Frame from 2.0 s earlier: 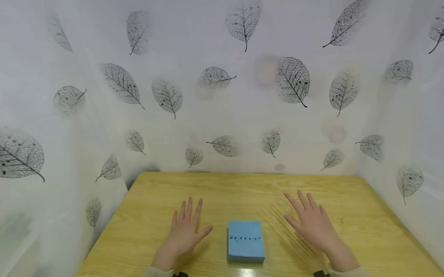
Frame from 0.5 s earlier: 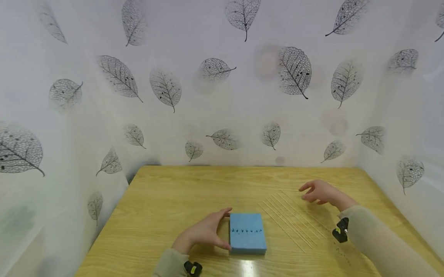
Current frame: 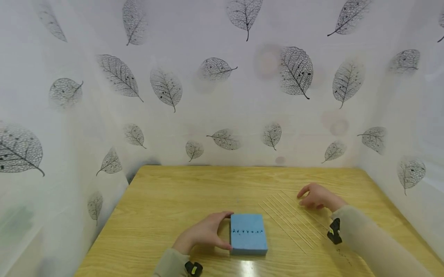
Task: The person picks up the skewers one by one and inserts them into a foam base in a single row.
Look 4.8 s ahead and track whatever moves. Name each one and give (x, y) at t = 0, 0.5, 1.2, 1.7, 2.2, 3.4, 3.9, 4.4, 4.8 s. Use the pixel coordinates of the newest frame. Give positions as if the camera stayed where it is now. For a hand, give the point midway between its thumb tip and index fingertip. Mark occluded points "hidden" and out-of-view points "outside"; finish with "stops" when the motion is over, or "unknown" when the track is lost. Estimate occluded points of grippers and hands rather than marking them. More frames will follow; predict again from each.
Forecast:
thin bamboo skewer: (311, 215) (310, 214) (309, 213) (300, 183) (286, 185) (237, 206) (235, 210) stops
right hand: (300, 203) (300, 205) (300, 202) (297, 175) (285, 182) (236, 206) (234, 210) stops

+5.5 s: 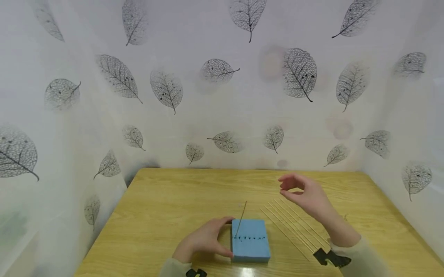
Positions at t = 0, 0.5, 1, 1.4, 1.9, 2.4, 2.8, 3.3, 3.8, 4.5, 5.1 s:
thin bamboo skewer: (305, 222) (305, 222) (305, 222) (305, 222) (305, 222) (305, 222) (305, 224) (311, 218) (298, 197) (282, 195) (252, 210)
right hand: (279, 188) (293, 187) (298, 199) (300, 207) (299, 214) (298, 216) (299, 216) (299, 200) (293, 191) (280, 194) (251, 209)

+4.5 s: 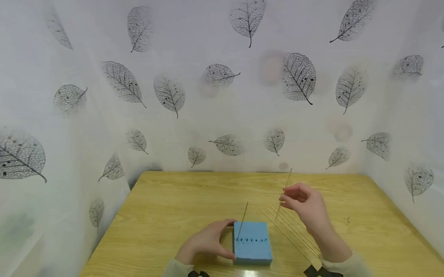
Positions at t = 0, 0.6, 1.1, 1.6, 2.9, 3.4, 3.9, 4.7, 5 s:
thin bamboo skewer: (283, 196) (253, 211) (248, 214) (246, 216) (245, 221) stops
right hand: (282, 195) (252, 210) (247, 214) (245, 218) (243, 225) (257, 216) (285, 202) (301, 214) (302, 218)

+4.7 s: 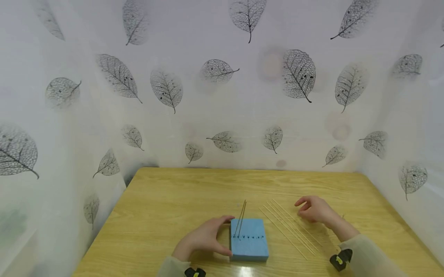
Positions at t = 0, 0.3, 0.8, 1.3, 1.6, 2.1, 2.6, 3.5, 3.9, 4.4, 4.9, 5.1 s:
thin bamboo skewer: (298, 222) (298, 222) (298, 222) (298, 225) (299, 224) (306, 220) (291, 197) (258, 209) (250, 213) (248, 215) stops
right hand: (297, 211) (298, 216) (295, 218) (294, 220) (295, 220) (296, 207) (291, 193) (256, 212) (248, 217) (247, 219) stops

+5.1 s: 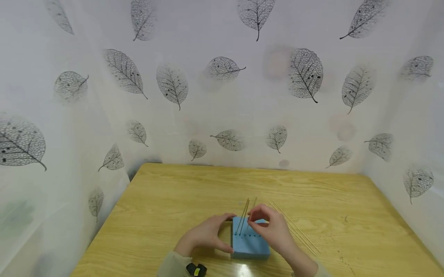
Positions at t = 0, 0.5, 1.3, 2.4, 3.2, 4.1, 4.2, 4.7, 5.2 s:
thin bamboo skewer: (296, 228) (296, 228) (296, 228) (296, 228) (296, 228) (296, 228) (296, 228) (298, 227) (311, 217)
right hand: (248, 220) (259, 217) (294, 210) (295, 219) (295, 222) (295, 223) (295, 223) (297, 219) (303, 203)

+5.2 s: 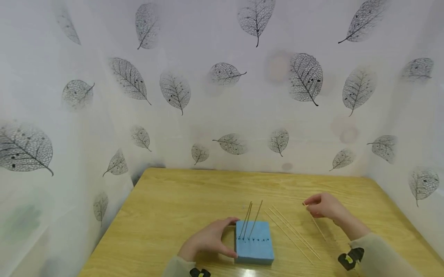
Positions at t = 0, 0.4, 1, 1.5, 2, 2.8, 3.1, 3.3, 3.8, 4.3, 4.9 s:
thin bamboo skewer: (314, 221) (304, 192) (287, 199) (265, 211) (260, 214) stops
right hand: (306, 207) (303, 195) (285, 202) (263, 216) (258, 219) (256, 219) (258, 220) (258, 220) (257, 221) stops

